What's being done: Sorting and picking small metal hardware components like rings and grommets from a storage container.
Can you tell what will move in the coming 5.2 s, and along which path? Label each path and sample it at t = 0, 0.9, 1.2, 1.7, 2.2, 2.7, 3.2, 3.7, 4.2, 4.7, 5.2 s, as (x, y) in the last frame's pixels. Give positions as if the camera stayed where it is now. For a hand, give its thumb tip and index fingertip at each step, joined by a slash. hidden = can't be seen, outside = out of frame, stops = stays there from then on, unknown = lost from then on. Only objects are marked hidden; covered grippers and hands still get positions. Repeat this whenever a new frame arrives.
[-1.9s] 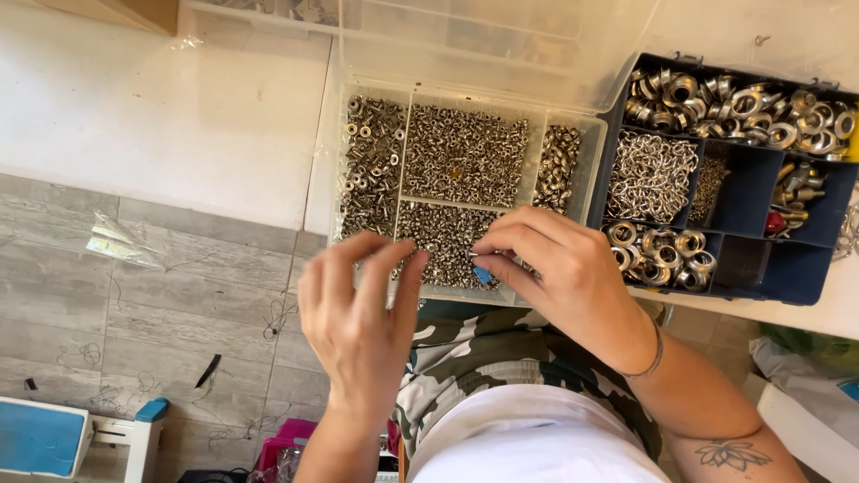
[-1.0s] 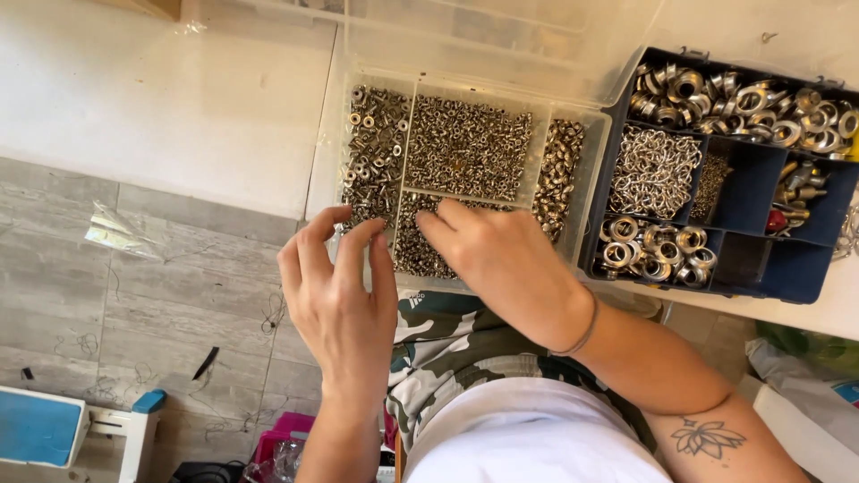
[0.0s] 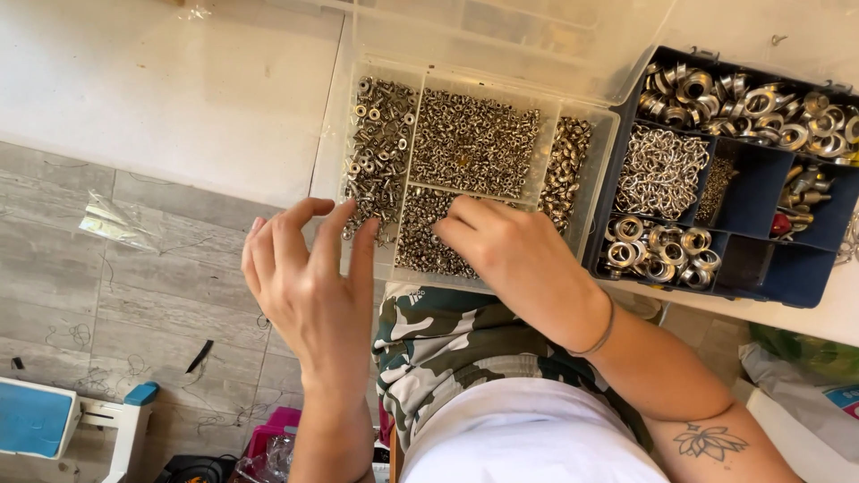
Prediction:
small round silver rivet cap: hidden hidden hidden hidden hidden (493, 243) (306, 104) (298, 73) stops
left hand: (375, 212)/(352, 203) (395, 228)/(403, 216) (438, 265)/(440, 258) (420, 249)/(438, 265) (427, 243)/(442, 258) (453, 251)/(443, 245) (464, 267)/(453, 264) (468, 263)/(463, 259) (367, 221)/(377, 214) (550, 242)/(568, 234) (474, 238)/(477, 251)
right hand: (474, 237)/(460, 241) (456, 240)/(453, 247) (505, 231)/(510, 219) (519, 238)/(523, 233) (487, 222)/(497, 243) (500, 243)/(494, 240) (325, 116)/(315, 102) (480, 265)/(464, 248) (553, 225)/(546, 205) (636, 191)/(638, 174) (568, 208)/(574, 201)

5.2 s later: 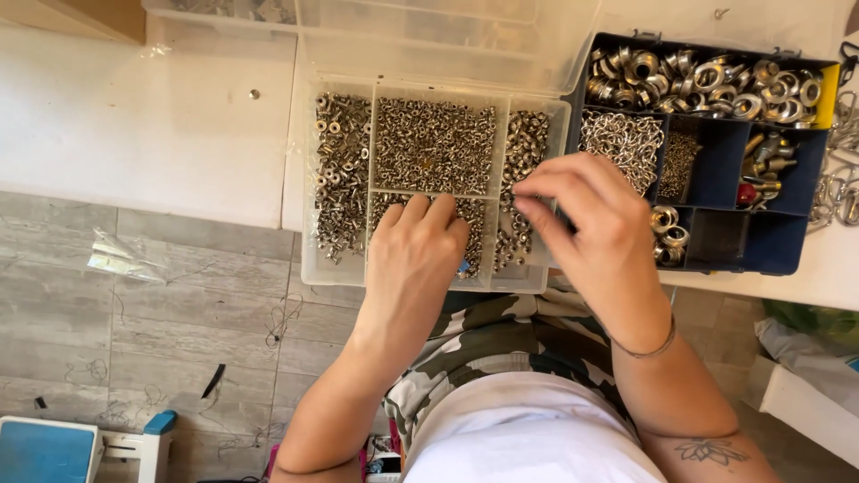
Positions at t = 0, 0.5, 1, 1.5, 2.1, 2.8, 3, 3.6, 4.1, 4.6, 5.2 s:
small silver eyelet ring: hidden hidden hidden hidden (419, 200) (406, 192) (285, 137) (265, 118) stops
left hand: (442, 235)/(446, 248) (439, 241)/(440, 244) (418, 241)/(419, 238) (415, 231)/(429, 220) (412, 206)/(407, 192) (406, 207)/(396, 224) (279, 143)/(261, 144) (268, 153)/(273, 147) (474, 262)/(444, 232) (450, 207)/(461, 216) (464, 197)/(459, 208)
right hand: (517, 195)/(522, 189) (484, 222)/(473, 203) (467, 220)/(466, 214) (468, 226)/(458, 210) (463, 205)/(471, 198) (484, 219)/(488, 212) (481, 220)/(495, 210) (470, 209)/(482, 199) (483, 191)/(482, 174) (531, 176)/(520, 163) (533, 177)/(525, 163)

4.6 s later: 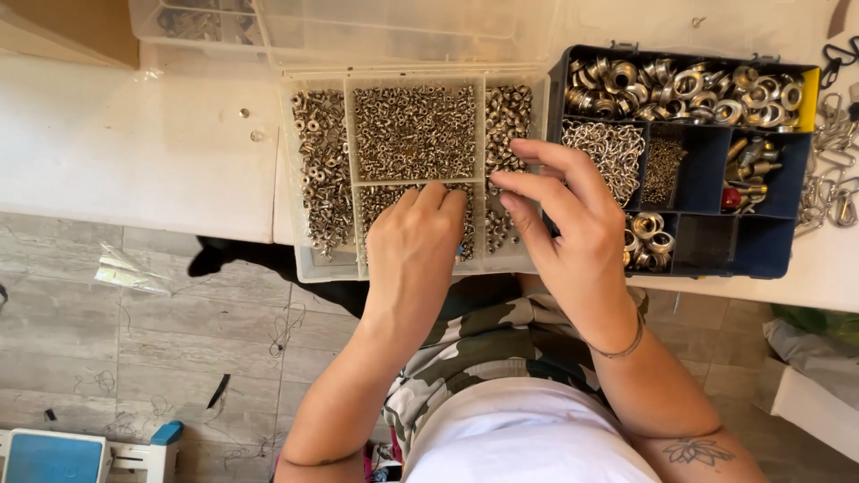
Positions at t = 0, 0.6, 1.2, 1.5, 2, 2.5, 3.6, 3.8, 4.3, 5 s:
small blue-capped metal tool: (462, 250) (462, 250) (462, 250) (462, 250) (462, 250) (462, 250) hidden hidden hidden (462, 214)
small silver rivet post: hidden hidden hidden hidden hidden (437, 226) (256, 151) stops
left hand: (439, 218)/(449, 227) (451, 209)/(447, 219) (456, 207)/(452, 214) (435, 226)/(435, 232) (404, 212)/(398, 204) (435, 228)/(429, 215) (266, 176)/(268, 172) (369, 214)/(364, 202) (406, 214)/(410, 200) (412, 222)/(426, 205)
right hand: (510, 189)/(499, 176) (513, 189)/(505, 176) (506, 195)/(500, 178) (468, 216)/(461, 203) (449, 207)/(455, 207) (444, 233)/(445, 224) (462, 231)/(451, 241) (446, 247)/(454, 245) (446, 237)/(449, 253) (471, 216)/(450, 182)

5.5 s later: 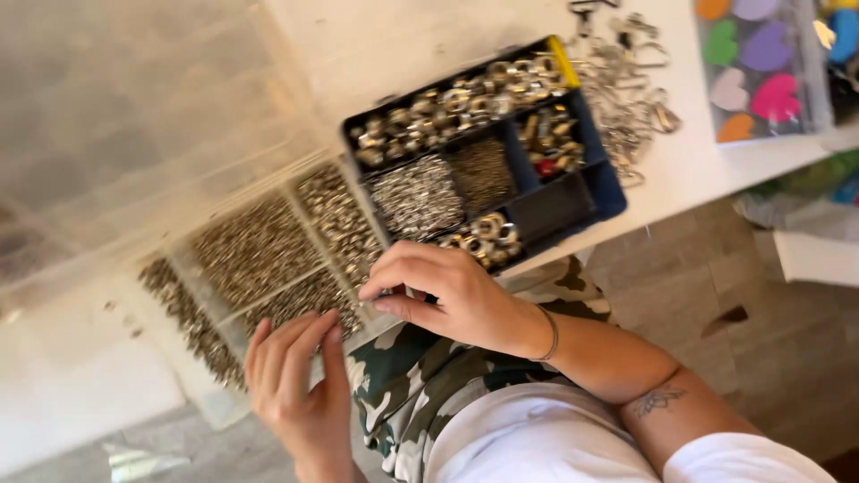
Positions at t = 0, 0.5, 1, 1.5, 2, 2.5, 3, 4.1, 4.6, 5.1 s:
small blue-capped metal tool: (440, 227) (549, 156) (536, 150) stops
left hand: (333, 323)/(333, 316) (342, 315)/(339, 306) (253, 349)/(255, 325) (335, 370)/(255, 358) (325, 365)/(225, 344) (321, 368)/(212, 354) (268, 382)/(249, 339) (272, 301)/(277, 324) (268, 341)/(272, 335) (288, 321)/(284, 305)
right hand: (373, 309)/(362, 295) (551, 160)/(558, 141) (471, 218)/(464, 205) (344, 397)/(335, 329) (323, 341)/(314, 319) (301, 308)/(295, 316) (305, 339)/(299, 332) (354, 261)/(353, 258) (292, 334)/(281, 324) (333, 293)/(324, 283)

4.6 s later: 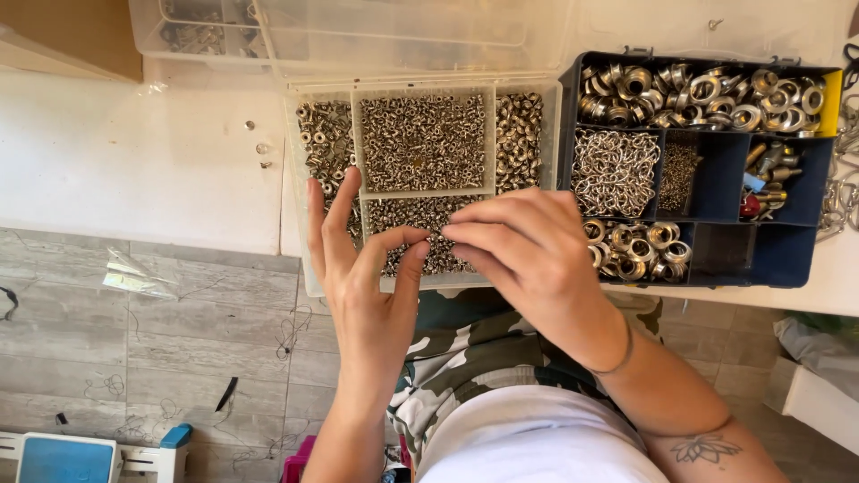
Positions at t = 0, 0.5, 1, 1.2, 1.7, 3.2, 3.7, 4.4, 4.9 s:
small shiny silver grommet: hidden hidden hidden hidden hidden (461, 263) (317, 221) (272, 168) (272, 168)
left hand: (419, 239)/(424, 236) (428, 229)/(435, 211) (440, 214)/(447, 216) (444, 229)/(444, 209) (434, 203)/(431, 238) (458, 258)/(455, 246) (312, 212)/(295, 211) (468, 282)/(449, 253) (470, 261)/(461, 241)
right hand: (453, 245)/(449, 229) (494, 224)/(502, 211) (520, 205)/(525, 192) (517, 208)/(522, 197) (497, 221)/(502, 210) (470, 265)/(471, 264) (484, 260)/(477, 245) (534, 210)/(526, 204) (534, 217)/(534, 209)

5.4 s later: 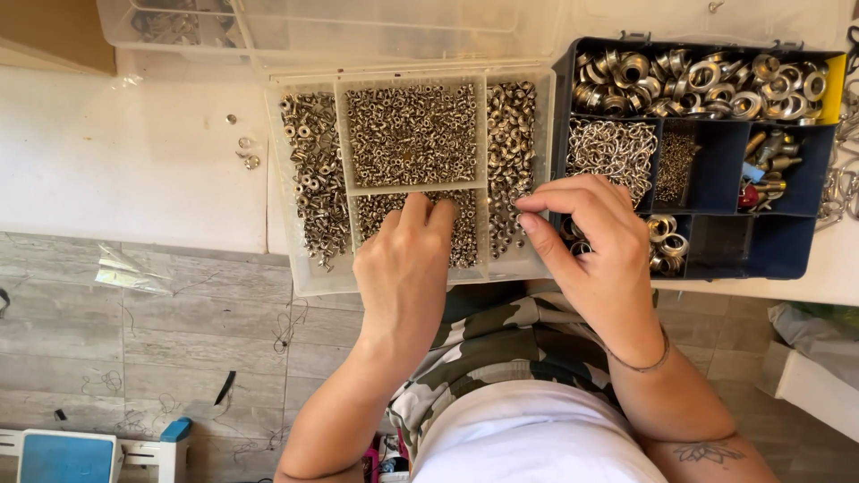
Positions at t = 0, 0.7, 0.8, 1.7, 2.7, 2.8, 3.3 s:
left hand: (426, 219)/(437, 235) (433, 230)/(443, 234) (449, 214)/(443, 235) (505, 275)/(463, 221) (469, 208)/(456, 226) (463, 214)/(459, 219) (478, 259)/(480, 257)
right hand: (523, 214)/(524, 207) (528, 214)/(531, 205) (530, 213)/(534, 206) (541, 197)/(539, 189) (535, 204)/(537, 196) (536, 204)/(538, 195) (487, 254)/(484, 244)

